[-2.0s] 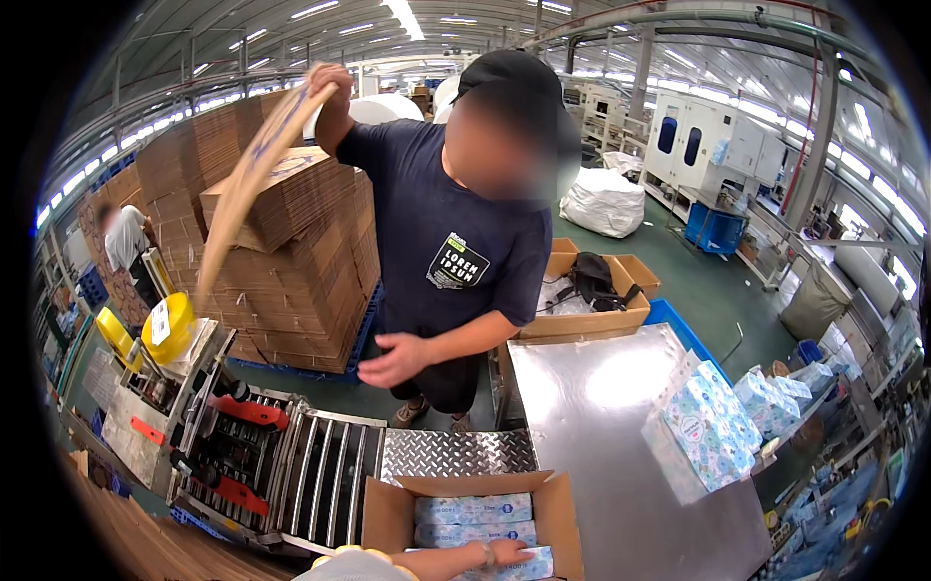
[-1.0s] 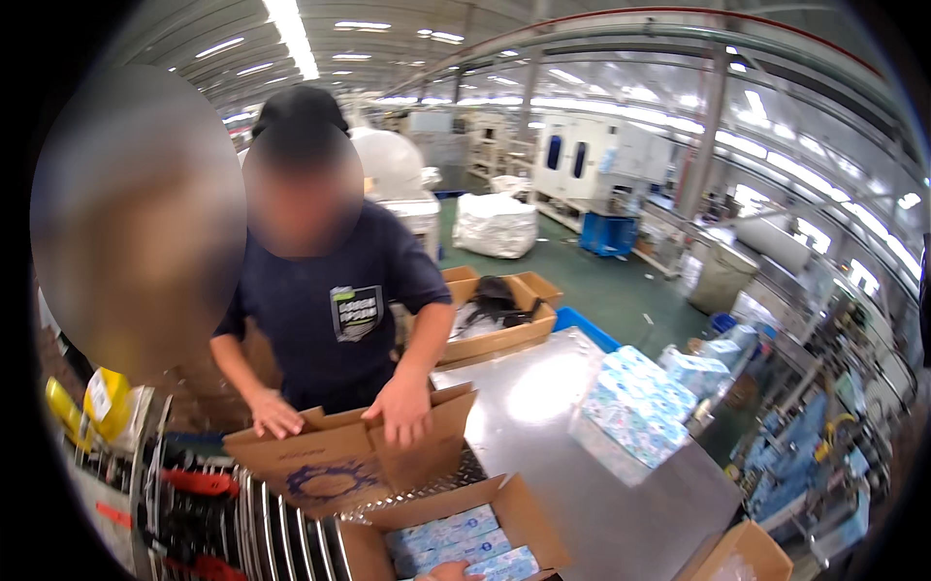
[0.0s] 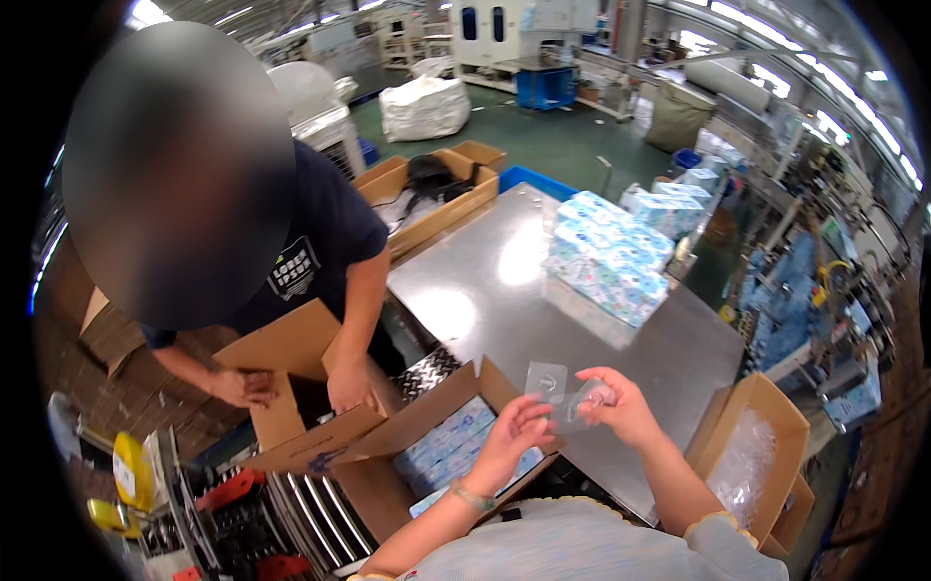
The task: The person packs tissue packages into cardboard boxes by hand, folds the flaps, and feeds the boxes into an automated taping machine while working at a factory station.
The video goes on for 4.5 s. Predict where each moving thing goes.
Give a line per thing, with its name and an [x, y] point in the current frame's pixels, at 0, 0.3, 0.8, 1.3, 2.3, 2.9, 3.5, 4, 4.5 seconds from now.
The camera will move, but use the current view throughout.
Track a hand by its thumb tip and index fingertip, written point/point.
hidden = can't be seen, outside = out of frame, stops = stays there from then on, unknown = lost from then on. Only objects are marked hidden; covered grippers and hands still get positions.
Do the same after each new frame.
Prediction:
blue floral tissue pack: [604, 283] [604, 283] [604, 283] [604, 283] [604, 283] [587, 292] [549, 352] [436, 442] [469, 473]
blue floral tissue pack: [611, 250] [611, 250] [611, 250] [611, 250] [596, 245] [600, 260] [625, 339] [632, 370] [430, 442]
clear plastic adhesive hook: [560, 397] [501, 409] [477, 404] [453, 449] hidden hidden hidden hidden hidden
left hand: [540, 421]/[544, 404] [496, 408]/[497, 409] [472, 410]/[473, 410] [450, 438]/[453, 435] [528, 406]/[529, 388] [576, 325]/[588, 292] [561, 374]/[580, 336] [462, 469]/[426, 431] [468, 487]/[444, 458]
right hand: [584, 410]/[579, 376] [593, 387]/[596, 356] [734, 486]/[743, 487] [469, 440]/[468, 432] [592, 260]/[594, 244] [608, 303]/[609, 285] [654, 391]/[664, 353] [661, 366]/[636, 359] [458, 448]/[421, 443]

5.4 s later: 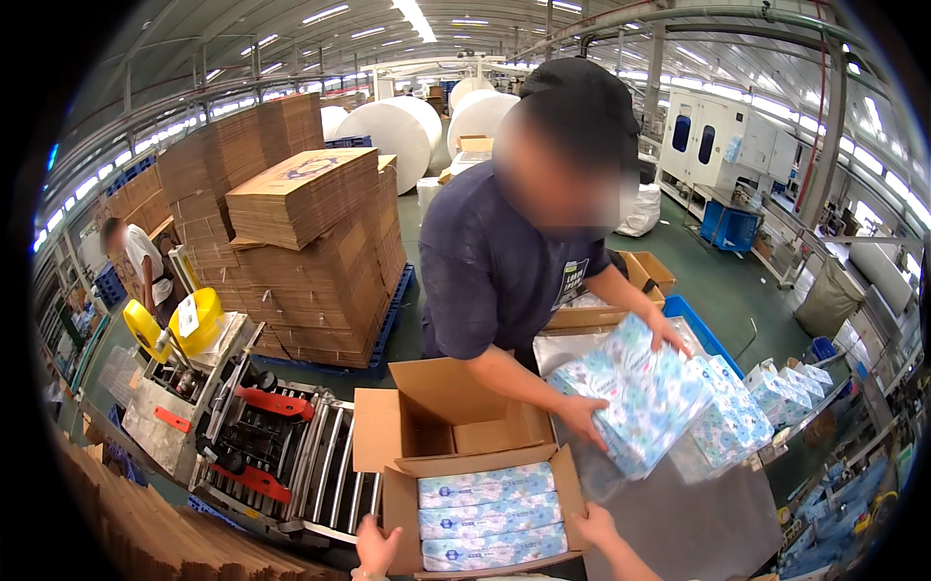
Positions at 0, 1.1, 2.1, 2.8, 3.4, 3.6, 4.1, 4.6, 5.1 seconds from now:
brown cardboard box: [487, 516] [303, 470] [230, 395] [201, 386] [186, 446] [186, 446] hidden hidden hidden
left hand: [399, 532]/[382, 521] [349, 497]/[335, 456] [321, 455]/[313, 434] [292, 493]/[284, 483] unknown
right hand: [572, 514]/[584, 502] [393, 522]/[410, 483] [361, 468]/[368, 474] [310, 444]/[321, 433] [492, 503]/[491, 507] [464, 519]/[460, 525] [459, 533]/[456, 536] [469, 517]/[469, 519] [452, 561]/[463, 500]

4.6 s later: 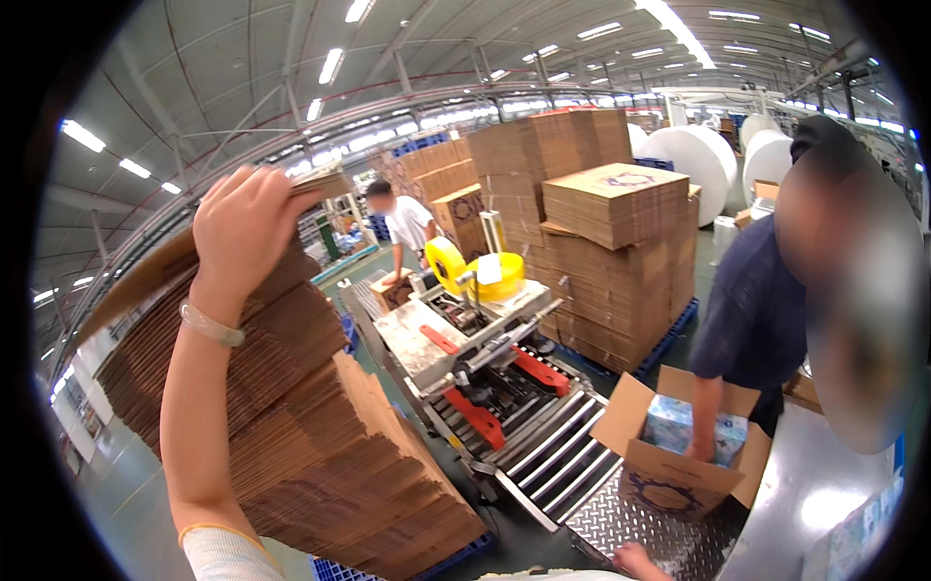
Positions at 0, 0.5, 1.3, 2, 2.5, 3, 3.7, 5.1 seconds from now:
brown cardboard box: [204, 247] [535, 412] [585, 515] [624, 559] [631, 550] [592, 534] [633, 554] [588, 548]
blue floral tissue pack: hidden hidden hidden hidden hidden [851, 542] [851, 542] [786, 562]
blue floral tissue pack: hidden hidden hidden hidden hidden hidden [873, 499] [842, 539]
left hand: [308, 194]/[278, 192] [526, 292]/[498, 303] [546, 486]/[505, 461] outside/[612, 543] outside/[601, 566] [517, 488]/[521, 467] [601, 533]/[600, 515] [774, 565]/[801, 555]
right hand: [613, 550]/[611, 552] [601, 556]/[648, 505] [643, 537]/[646, 540] [659, 573]/[681, 542] [657, 534]/[661, 529] [664, 528]/[669, 524] [614, 558]/[628, 544] [809, 567]/[833, 534]

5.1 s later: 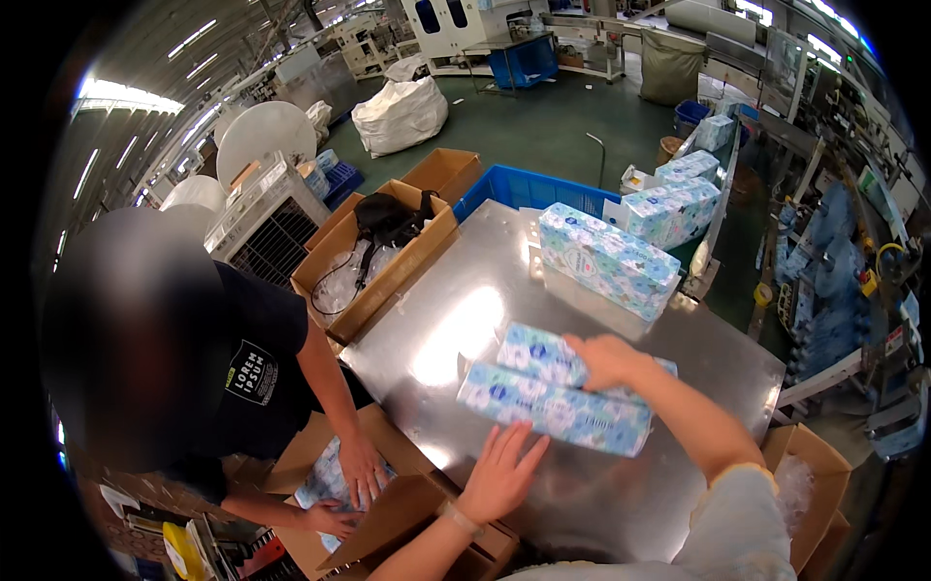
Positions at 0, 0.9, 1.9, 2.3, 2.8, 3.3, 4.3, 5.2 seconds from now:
blue floral tissue pack: [554, 408] outside [474, 561] [474, 561] [474, 561] hidden hidden hidden
blue floral tissue pack: [582, 363] [437, 509] [439, 550] [439, 550] [439, 550] hidden hidden hidden
blue floral tissue pack: [604, 267] [604, 267] [574, 281] [498, 446] [425, 492] [440, 564] [484, 552] [475, 564]
blue floral tissue pack: hidden hidden [603, 313] [603, 313] [569, 438] [558, 494] [572, 515] [375, 524]
left hand: [528, 471]/[544, 440] outside/[424, 577] [437, 533]/[438, 526] [497, 470]/[502, 429] [401, 529]/[373, 489] outside/[436, 548] [480, 578]/[463, 540] [494, 577]/[477, 540]
right hand: [587, 390]/[569, 339] [476, 534]/[488, 484] [543, 317]/[575, 277] [559, 414]/[548, 361] [592, 457]/[594, 400] [539, 455]/[533, 403] [561, 481]/[570, 440] [510, 500]/[473, 495]

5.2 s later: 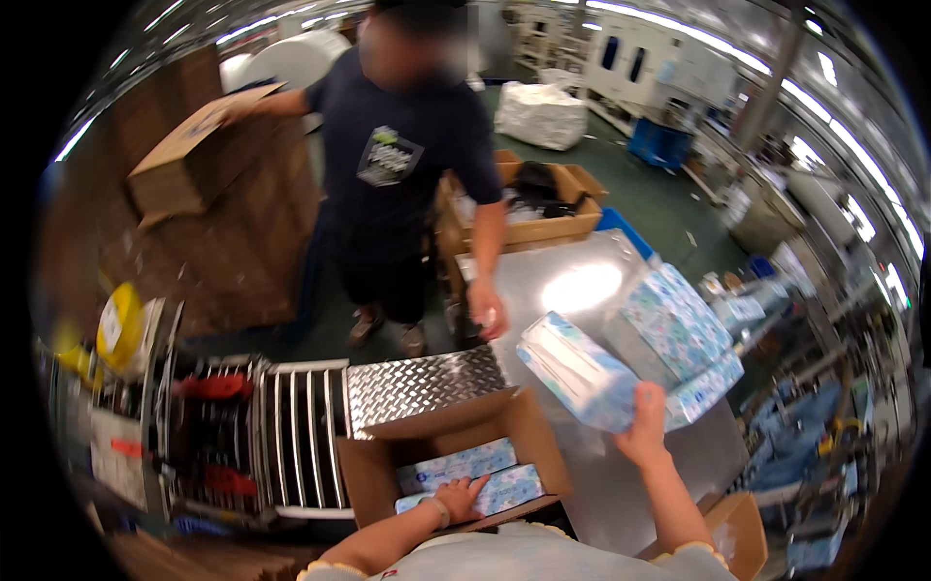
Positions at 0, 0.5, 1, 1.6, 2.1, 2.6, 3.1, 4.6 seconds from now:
blue floral tissue pack: [579, 372] [446, 439] [466, 421] [493, 434] [493, 434] [493, 434] hidden hidden
blue floral tissue pack: [701, 392] [701, 392] [701, 392] [701, 392] [701, 392] [701, 392] [696, 389] [491, 419]
blue floral tissue pack: [672, 322] [672, 322] [672, 322] [672, 322] [672, 322] [672, 322] [672, 322] [643, 414]
clear plastic adhesive hook: hidden hidden hidden hidden [670, 541] [461, 428] hidden hidden
left hand: [483, 518]/[485, 476] [489, 517]/[489, 482] [462, 478]/[456, 442] [414, 475]/[410, 464] [518, 489]/[523, 472] [445, 449]/[445, 432] [561, 398]/[569, 385] [472, 472]/[442, 428]
right hand: [611, 418]/[636, 382] [465, 456]/[430, 456] [615, 456]/[617, 438] outside [683, 524]/[684, 525] [471, 418]/[473, 410] [674, 394]/[705, 383] [644, 452]/[696, 427]

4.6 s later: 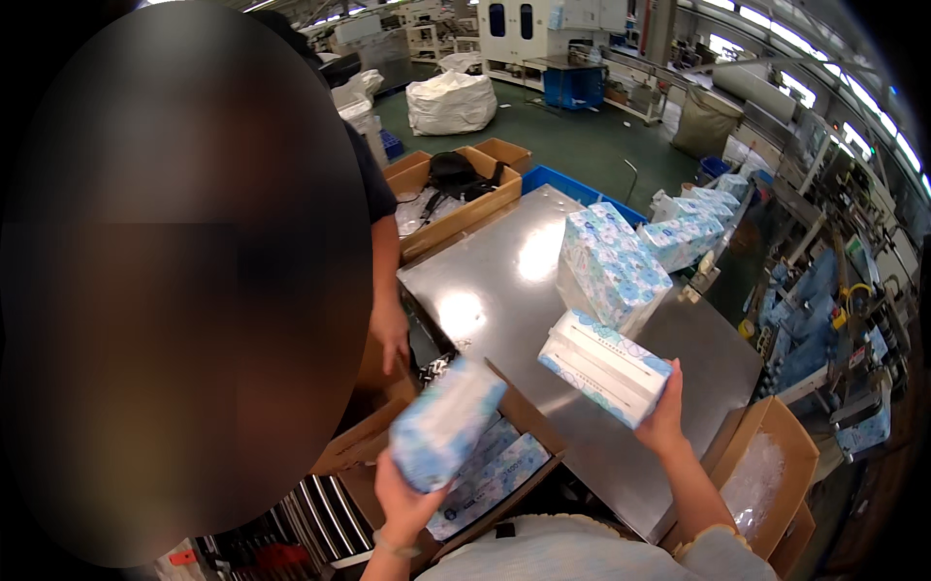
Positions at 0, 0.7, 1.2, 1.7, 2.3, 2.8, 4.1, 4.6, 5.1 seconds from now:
brown cardboard box: [458, 468] [458, 468] [453, 475] [405, 500] [319, 527] [328, 532] [222, 513] stops
blue floral tissue pack: [444, 421] [452, 471] [457, 473] [457, 473] hidden hidden hidden hidden hidden
blue floral tissue pack: [604, 366] [436, 435] [424, 453] [424, 453] hidden hidden hidden hidden hidden
left hand: [451, 475]/[409, 442] [456, 500]/[428, 473] [397, 496]/[369, 480] [350, 540]/[342, 536] [339, 547]/[301, 512] [358, 547]/[329, 534] [322, 567]/[306, 559] unknown
right hand: [625, 402]/[667, 361] [461, 464]/[435, 442] [492, 398]/[488, 376] [488, 460]/[487, 451] [373, 532]/[361, 495] [387, 522]/[408, 514] [283, 491]/[289, 486] [415, 497]/[423, 501] [445, 517]/[443, 518]

